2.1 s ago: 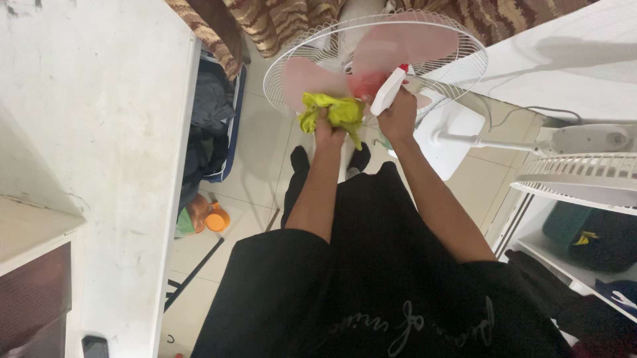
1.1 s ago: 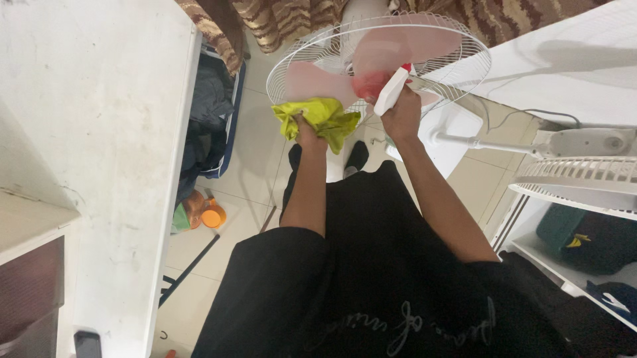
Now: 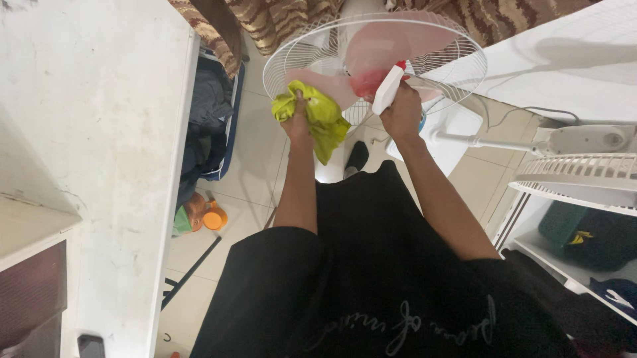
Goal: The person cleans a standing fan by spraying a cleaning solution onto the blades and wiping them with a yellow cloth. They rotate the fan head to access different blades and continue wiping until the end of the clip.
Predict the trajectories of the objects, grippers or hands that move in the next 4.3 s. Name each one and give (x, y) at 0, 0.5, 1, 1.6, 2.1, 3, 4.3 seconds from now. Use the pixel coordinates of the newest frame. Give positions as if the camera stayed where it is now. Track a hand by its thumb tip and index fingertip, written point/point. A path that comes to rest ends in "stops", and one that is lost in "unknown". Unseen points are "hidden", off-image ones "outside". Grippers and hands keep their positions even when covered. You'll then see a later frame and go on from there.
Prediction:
yellow cloth: (315, 113) (313, 109) (308, 99) (320, 93) (295, 105) (299, 102) (307, 117)
left hand: (301, 96)/(294, 93) (301, 95)/(290, 90) (301, 89)/(288, 80) (314, 93)/(313, 79) (329, 91)/(335, 82) (334, 97)/(340, 92) (278, 119)/(281, 115)
right hand: (364, 97)/(382, 92) (364, 95)/(384, 90) (366, 97)/(384, 88) (372, 97)/(385, 87) (370, 101)/(385, 90) (373, 97)/(388, 88) (371, 93)/(385, 71)

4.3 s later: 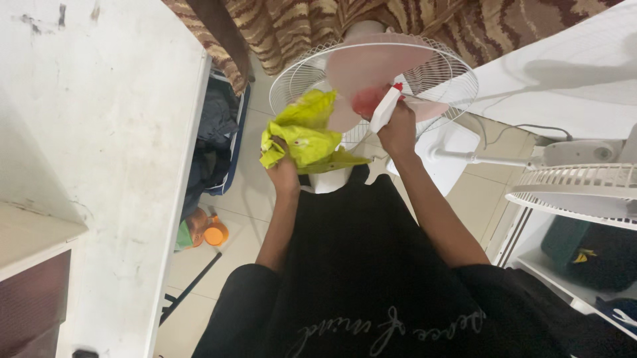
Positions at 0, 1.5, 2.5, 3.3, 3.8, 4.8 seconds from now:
yellow cloth: (307, 136) (313, 157) (318, 162) (347, 114) (369, 106) (364, 113)
spray bottle with white and red trigger head: (388, 112) (390, 171) (379, 162) (396, 125) stops
left hand: (279, 138)/(282, 134) (299, 154)/(298, 142) (307, 155)/(307, 147) (343, 140)/(337, 112) (356, 123)/(370, 104) (354, 131)/(357, 104)
right hand: (366, 114)/(379, 95) (368, 164)/(377, 169) (364, 157)/(364, 146) (386, 125)/(402, 84) (382, 124)/(389, 96) (383, 125)/(382, 97)

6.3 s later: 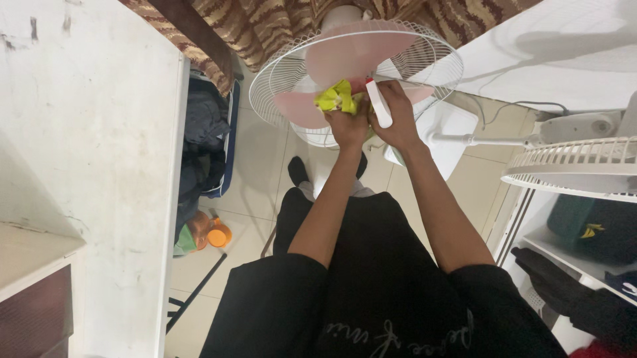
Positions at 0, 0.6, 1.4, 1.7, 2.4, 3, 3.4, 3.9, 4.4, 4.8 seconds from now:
yellow cloth: (338, 98) (348, 102) (357, 101) (360, 106) (364, 118) (354, 105) (361, 106) (362, 108) (359, 109) (353, 126)
left hand: (367, 99)/(337, 89) (365, 118)/(340, 97) (350, 114)/(360, 97) (352, 121)/(365, 107) (358, 118)/(367, 102) (369, 110)/(344, 92) (369, 113)/(356, 97) (369, 130)/(358, 98) (373, 119)/(361, 99) (367, 128)/(362, 116)

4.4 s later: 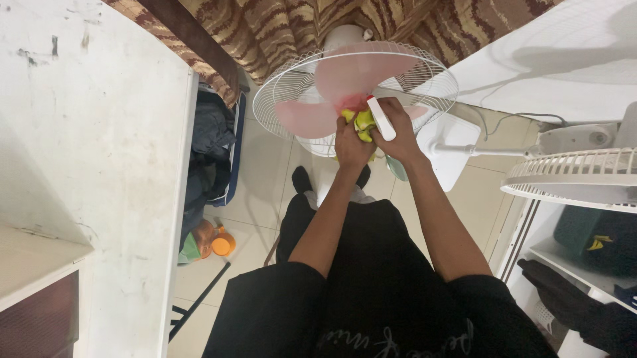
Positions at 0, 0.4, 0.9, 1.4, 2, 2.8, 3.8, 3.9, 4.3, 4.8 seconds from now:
yellow cloth: (360, 122) (355, 138) (346, 131) (353, 117) (351, 112) (354, 114) (354, 113) (354, 115) (359, 119) (360, 122)
left hand: (374, 132)/(362, 113) (368, 140)/(363, 129) (317, 128)/(338, 112) (352, 107)/(351, 102) (345, 101)/(336, 111) (349, 100)/(336, 110) (358, 106)/(366, 102) (358, 108)/(363, 99) (359, 113)/(367, 108) (366, 113)/(369, 101)

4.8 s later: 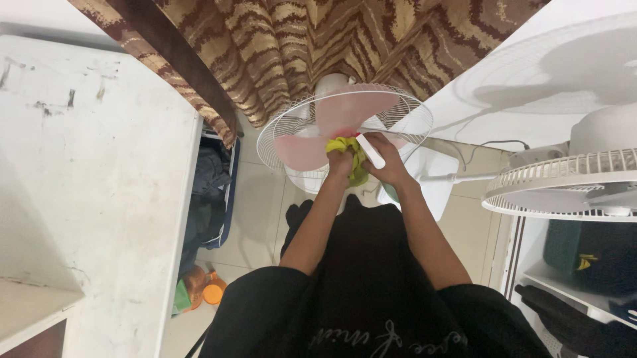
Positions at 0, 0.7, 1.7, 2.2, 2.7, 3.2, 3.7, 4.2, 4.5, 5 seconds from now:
yellow cloth: (347, 154) (350, 160) (347, 149) (346, 152) (345, 154) (347, 155) (337, 158) (336, 144) (336, 147) (337, 149)
left hand: (352, 146)/(354, 135) (338, 149)/(343, 152) (350, 146)/(346, 137) (348, 147)/(354, 145) (346, 149)/(353, 141) (350, 150)/(351, 151) (327, 150)/(332, 143) (355, 144)/(352, 134) (355, 146)/(332, 143) (350, 148)/(342, 144)

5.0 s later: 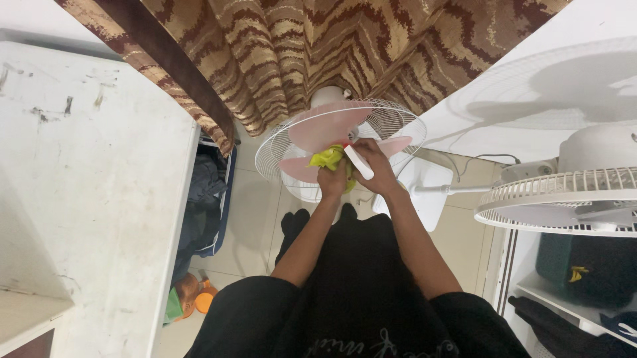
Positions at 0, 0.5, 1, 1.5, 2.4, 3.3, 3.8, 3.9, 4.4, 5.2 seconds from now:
yellow cloth: (331, 160) (333, 164) (329, 162) (330, 165) (329, 160) (321, 170) (334, 165) (331, 166) stops
left hand: (344, 159)/(336, 154) (340, 158)/(339, 153) (346, 156)/(335, 153) (340, 157)/(333, 153) (338, 163)/(322, 154) (320, 176)/(310, 160) (330, 160)/(321, 157) (329, 161)/(315, 166) (325, 157)/(334, 158) (321, 160)/(337, 155)

